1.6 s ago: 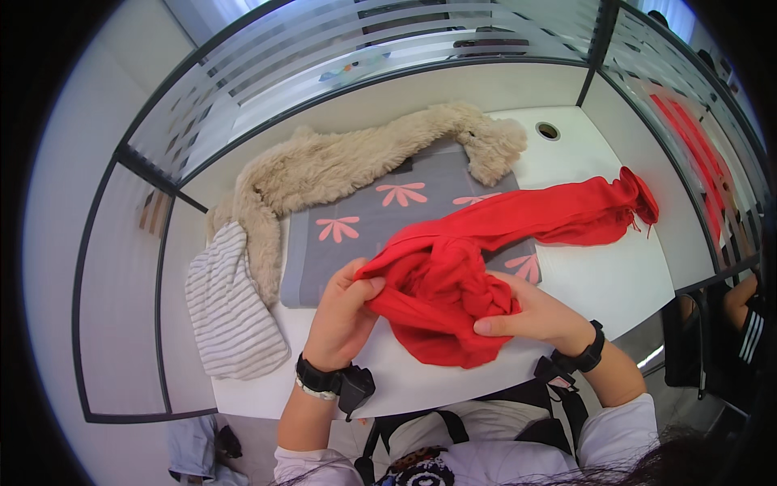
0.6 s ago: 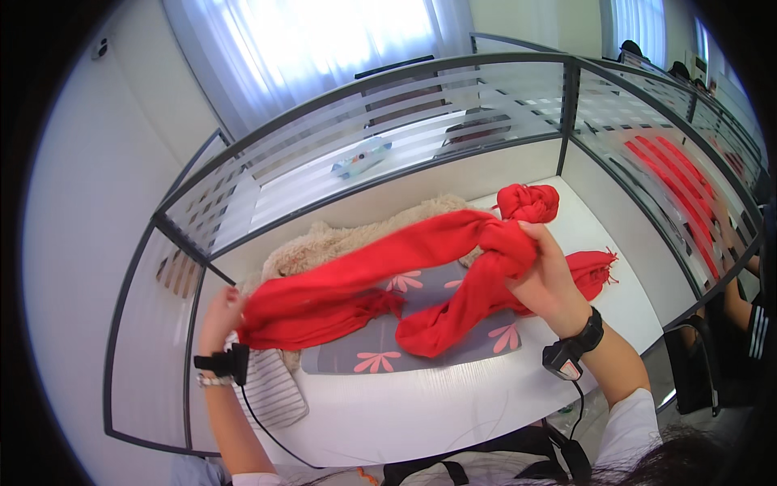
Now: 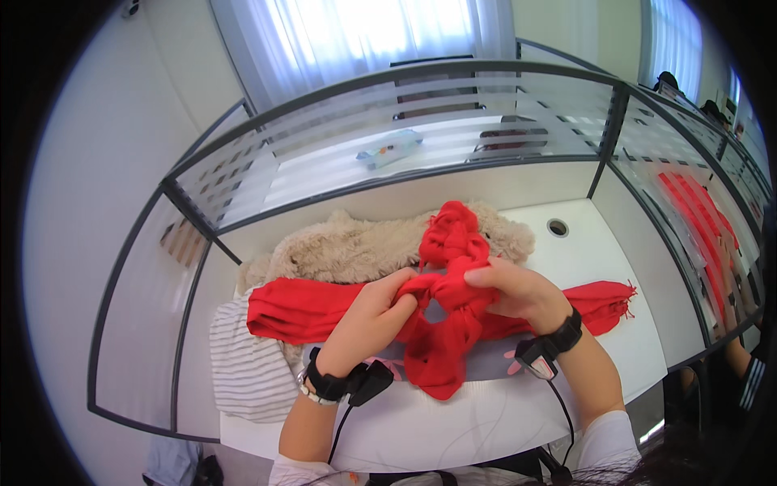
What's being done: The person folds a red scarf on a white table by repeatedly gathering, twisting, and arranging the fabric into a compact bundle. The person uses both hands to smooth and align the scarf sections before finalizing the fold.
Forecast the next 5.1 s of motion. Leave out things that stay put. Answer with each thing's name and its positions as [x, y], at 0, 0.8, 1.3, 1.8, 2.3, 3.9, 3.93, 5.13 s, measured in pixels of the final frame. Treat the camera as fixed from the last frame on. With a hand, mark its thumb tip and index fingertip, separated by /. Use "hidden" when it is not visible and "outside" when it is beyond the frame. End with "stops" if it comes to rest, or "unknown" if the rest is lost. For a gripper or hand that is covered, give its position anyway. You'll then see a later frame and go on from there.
knotted red scarf bundle: [455, 287] [441, 275] [451, 260] [445, 284] [491, 217] [506, 207] [507, 207] [491, 247]
left hand: [413, 300]/[425, 280] [416, 293]/[403, 288] [393, 287]/[396, 285] [413, 287]/[423, 282] [409, 290]/[403, 261] [275, 254]/[301, 232] [283, 257]/[314, 238] [463, 323]/[437, 272]
right hand: [463, 267]/[440, 268] [477, 289]/[461, 287] [522, 257]/[518, 260] [459, 278]/[466, 296] [515, 199]/[475, 216] [517, 204]/[518, 180] [520, 201]/[519, 178] [527, 222]/[507, 198]

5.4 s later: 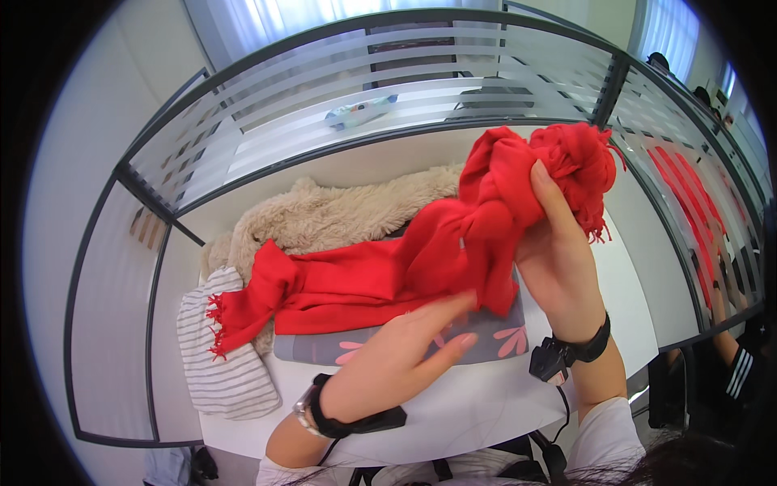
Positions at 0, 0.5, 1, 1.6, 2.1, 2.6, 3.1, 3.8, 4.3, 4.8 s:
knotted red scarf bundle: [492, 213] [467, 269] [507, 232] [473, 273] [468, 263] [478, 255] [469, 245] [456, 248] [422, 277] [422, 273]
left hand: [462, 341]/[462, 329] [461, 328]/[451, 268] [463, 374]/[458, 355] [399, 337]/[398, 327] [385, 320]/[412, 287] [390, 311]/[413, 306] [370, 303]/[394, 258] [432, 319]/[419, 264] [407, 295]/[414, 252] [387, 286]/[412, 246]
right hand: [549, 164]/[532, 152] [493, 244]/[454, 214] [532, 177]/[490, 176] [491, 246]/[461, 200] [491, 244]/[461, 199] [499, 227]/[465, 204] [497, 212]/[471, 192] [495, 192]/[463, 200] [439, 254]/[427, 225] [450, 232]/[441, 213]

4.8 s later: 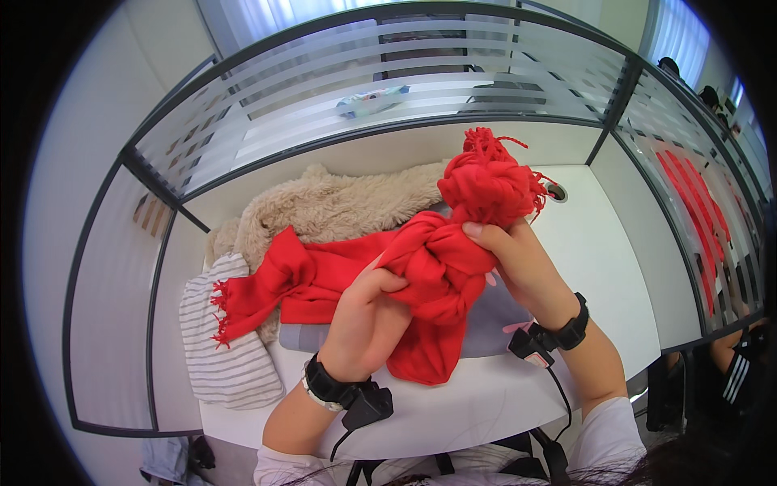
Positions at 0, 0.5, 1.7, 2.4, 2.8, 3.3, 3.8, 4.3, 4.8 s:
knotted red scarf bundle: [437, 265] [425, 267] [417, 283] [372, 252] [386, 254] [323, 249] [389, 266] [355, 255] [389, 252]
left hand: [402, 276]/[427, 237] [404, 255]/[431, 241] [415, 315]/[416, 271] [379, 260]/[361, 243] [377, 263]/[363, 243] [338, 259]/[329, 237] [341, 315]/[314, 272] [315, 294]/[318, 253] [341, 301]/[329, 256]
right hand: [468, 224]/[456, 206] [460, 251]/[469, 248] [495, 208]/[482, 201] [553, 242]/[527, 213] [633, 225]/[653, 213] [579, 298]/[580, 272] [647, 153]/[630, 154] [679, 167]/[693, 167] [645, 134]/[632, 147]

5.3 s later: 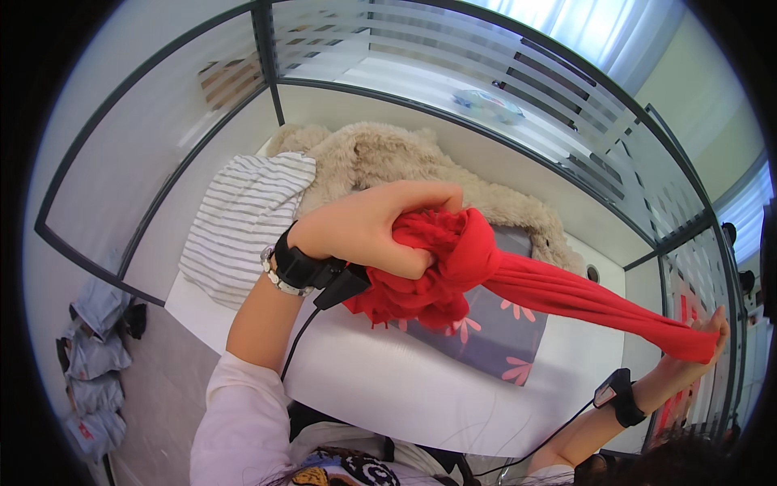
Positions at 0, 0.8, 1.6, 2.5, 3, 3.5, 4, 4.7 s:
knotted red scarf bundle: [464, 253] [480, 258] [431, 384] [411, 366] [440, 369] [461, 370] [432, 363] [440, 392]
left hand: [417, 261]/[439, 231] [471, 265]/[472, 239] [337, 370]/[341, 362] [308, 370]/[313, 300] [426, 407]/[436, 355] [392, 396]/[419, 361] [417, 375]/[401, 320] [413, 392]/[414, 360]
right hand: [717, 320]/[716, 310] [504, 302]/[523, 241] [467, 416]/[467, 399] [526, 430]/[539, 397] [439, 385]/[430, 357] [514, 359]/[521, 331] [470, 364]/[474, 340] [507, 354]/[488, 344]

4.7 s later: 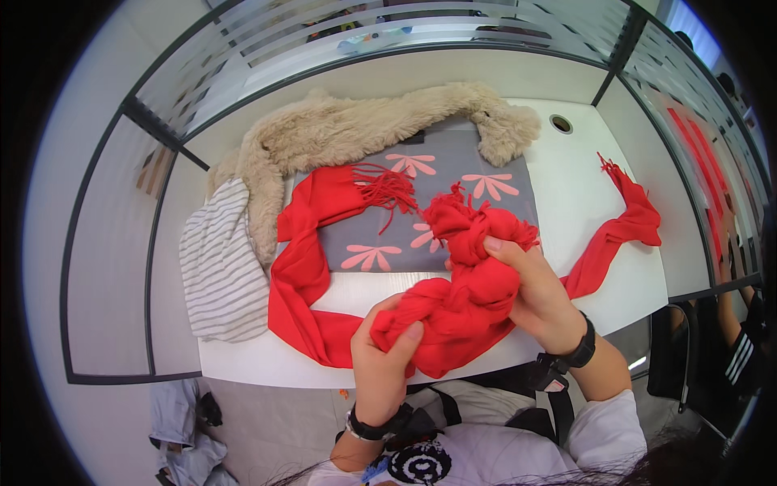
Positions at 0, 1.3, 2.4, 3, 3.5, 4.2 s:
knotted red scarf bundle: [449, 313] [438, 300] [463, 292] [477, 300] [426, 271] [421, 294]
left hand: [422, 327]/[409, 295] [327, 338]/[365, 329] [457, 347]/[456, 326] [453, 368]/[450, 390] [397, 325]/[421, 324] [369, 328]/[373, 335]
right hand: [490, 239]/[467, 240] [565, 218]/[538, 208] [542, 143]/[510, 147] [549, 118]/[546, 115] [545, 170]/[542, 158] [471, 374]/[462, 369]

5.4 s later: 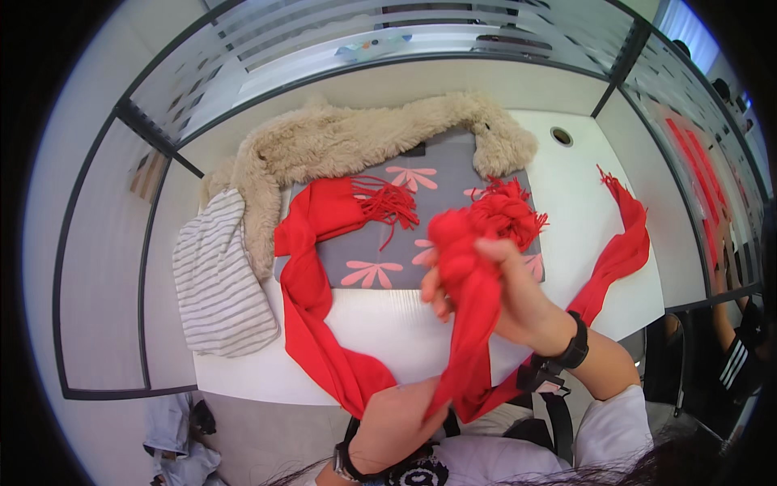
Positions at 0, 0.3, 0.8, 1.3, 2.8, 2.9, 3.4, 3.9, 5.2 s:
knotted red scarf bundle: [461, 258] [460, 255] [461, 243] [467, 248] [446, 259] [448, 261] [442, 268] [441, 249] [447, 249]
left hand: [435, 407]/[435, 381] [343, 359]/[327, 330] [454, 292]/[438, 251] [473, 351]/[464, 298] [451, 278]/[447, 253] [450, 283]/[448, 255] [440, 294]/[450, 276] [445, 265]/[455, 243] [449, 267]/[463, 257]
right hand: [471, 241]/[427, 265] [472, 239]/[438, 249] [476, 246]/[452, 239] [480, 250]/[476, 238] [477, 267]/[467, 266] [475, 273]/[470, 265] [463, 291]/[472, 272] [477, 261]/[470, 246] [470, 269]/[474, 252]

